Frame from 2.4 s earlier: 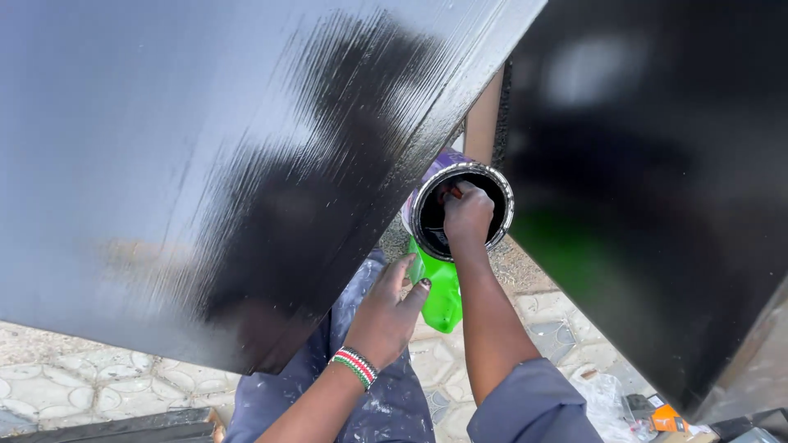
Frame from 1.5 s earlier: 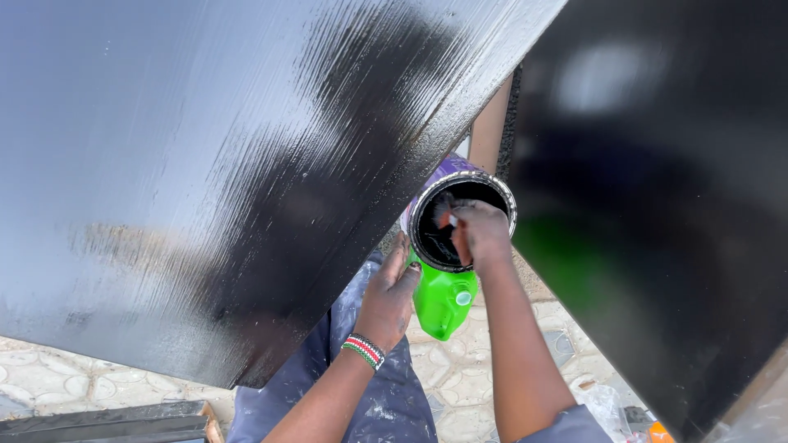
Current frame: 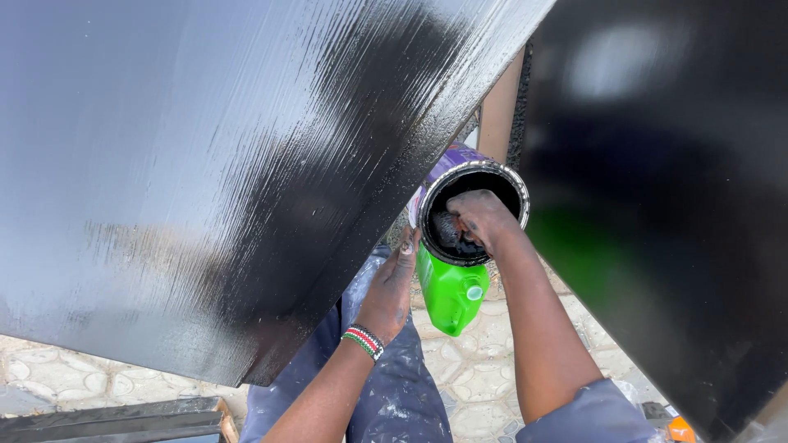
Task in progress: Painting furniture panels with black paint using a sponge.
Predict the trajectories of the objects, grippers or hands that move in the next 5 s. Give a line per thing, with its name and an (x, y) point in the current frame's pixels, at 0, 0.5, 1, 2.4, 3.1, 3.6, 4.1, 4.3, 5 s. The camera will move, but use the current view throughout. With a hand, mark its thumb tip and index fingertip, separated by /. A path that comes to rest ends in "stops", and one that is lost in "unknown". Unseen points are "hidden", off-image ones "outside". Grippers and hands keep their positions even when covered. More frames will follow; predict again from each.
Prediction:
paint-soaked sponge pad with orange cloth: (451, 228) (458, 228) (461, 222) outside outside hidden outside hidden outside
left hand: (408, 246)/(416, 231) (408, 247)/(416, 228) (408, 244)/(419, 230) outside unknown
right hand: (453, 205)/(456, 214) (462, 201)/(464, 214) (472, 206)/(470, 213) outside outside unknown

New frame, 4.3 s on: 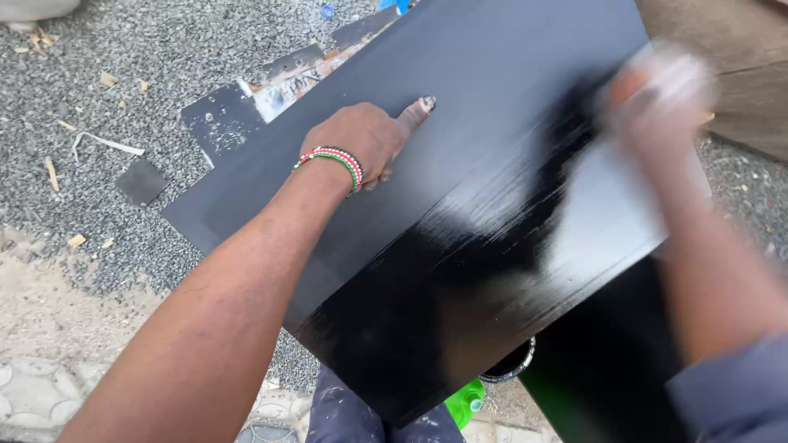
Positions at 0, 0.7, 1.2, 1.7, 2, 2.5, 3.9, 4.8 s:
paint-soaked sponge pad with orange cloth: (622, 86) (500, 161) (288, 322) (534, 384) (515, 370) (482, 323) (477, 344) (451, 131)
left hand: (433, 97)/(379, 175) (425, 99)/(372, 179) (425, 96)/(378, 174) (460, 382)/(452, 403) (491, 419)/(483, 413) (476, 386)/(460, 358) (466, 368)/(453, 340) (338, 103)/(302, 58)
right hand: (593, 101)/(607, 96) (523, 167)/(522, 151) (294, 324)/(294, 313) (527, 380)/(547, 371) (513, 369)/(519, 360) (485, 325)/(488, 315) (483, 329)/(483, 336) (459, 126)/(473, 128)

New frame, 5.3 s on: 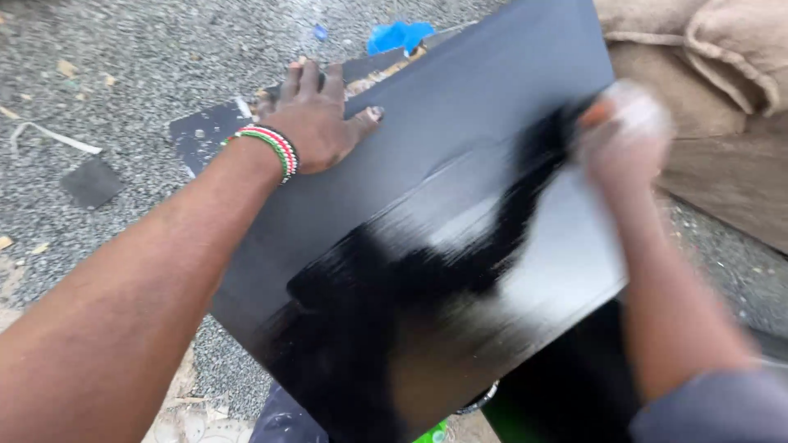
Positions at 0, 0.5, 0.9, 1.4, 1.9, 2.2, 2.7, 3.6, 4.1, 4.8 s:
paint-soaked sponge pad with orange cloth: (586, 118) (239, 357) (549, 133) (579, 108) (223, 321) (579, 92) (605, 262) outside outside outside
left hand: (374, 116)/(330, 62) (380, 117)/(337, 67) (378, 110)/(330, 64) (376, 113)/(330, 71) (383, 113)/(335, 78) (382, 113)/(334, 73) (372, 108)/(344, 72) (697, 431)/(648, 384) (501, 442)/(502, 403) outside/(9, 431)
right hand: (579, 119)/(581, 130) (265, 351)/(263, 342) (540, 141)/(542, 143) (558, 117)/(569, 109) (209, 351)/(209, 329) (553, 120)/(566, 110) (131, 383)/(130, 374) outside outside outside

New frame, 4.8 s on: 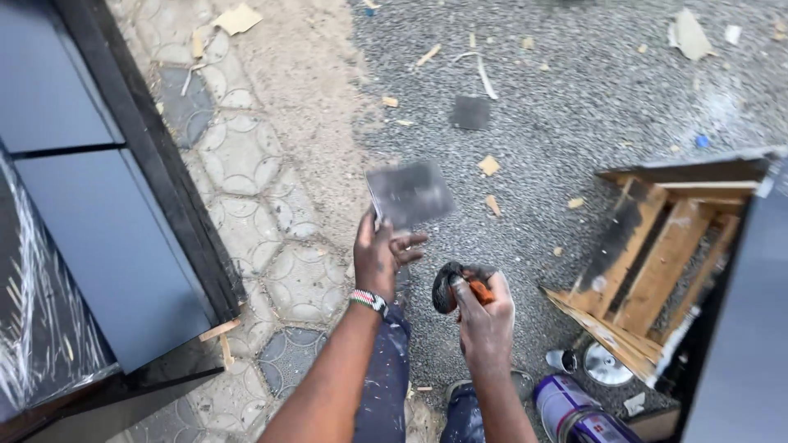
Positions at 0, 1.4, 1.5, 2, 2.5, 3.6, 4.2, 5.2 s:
paint-soaked sponge pad with orange cloth: (458, 287) outside outside outside outside outside outside outside
left hand: (390, 224)/(389, 210) outside outside outside/(568, 439) outside outside/(583, 442) outside outside/(590, 442)
right hand: (461, 283)/(468, 276) outside outside outside outside outside outside outside

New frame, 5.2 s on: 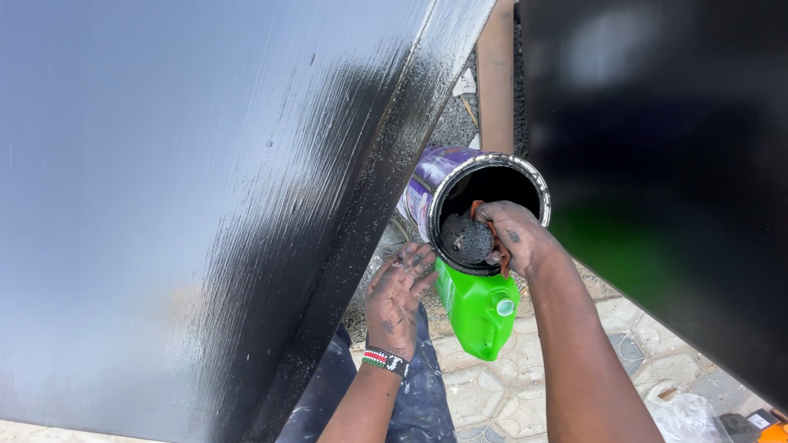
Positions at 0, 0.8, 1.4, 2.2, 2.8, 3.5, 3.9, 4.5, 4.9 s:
paint-soaked sponge pad with orange cloth: (470, 237) (591, 141) hidden outside hidden hidden outside hidden hidden
left hand: (394, 259)/(414, 245) (110, 313)/(236, 326) outside outside outside outside outside outside outside
right hand: (477, 215)/(478, 224) (647, 105)/(553, 73) outside outside unknown

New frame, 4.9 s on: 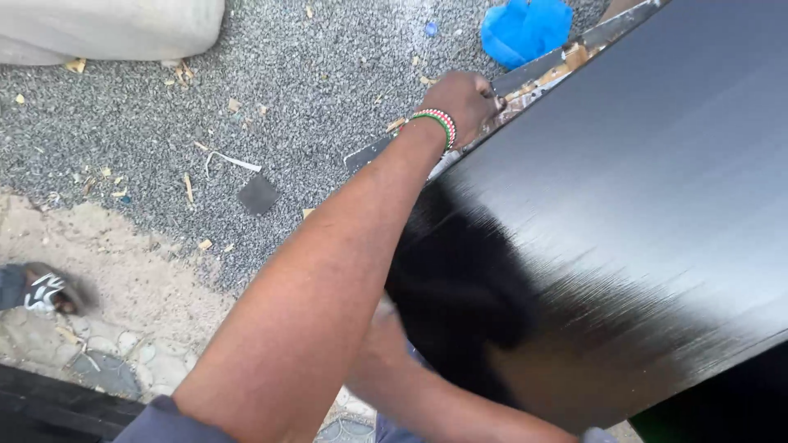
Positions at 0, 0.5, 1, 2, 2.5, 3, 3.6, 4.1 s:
paint-soaked sponge pad with orange cloth: (665, 48) (673, 34) outside (626, 432) (608, 430) (599, 355) (593, 349) (597, 376)
left hand: (499, 105)/(489, 106) (498, 122)/(478, 121) (494, 122)/(475, 123) outside/(630, 437) (617, 418)/(599, 392) (584, 426)/(574, 400) (556, 393)/(557, 378) (563, 387)/(565, 374)
right hand: (322, 307)/(332, 268) (693, 42)/(682, 19) outside (633, 432)/(631, 419) (612, 427)/(611, 417) (601, 360)/(604, 350) (592, 354)/(593, 345) (605, 371)/(603, 369)

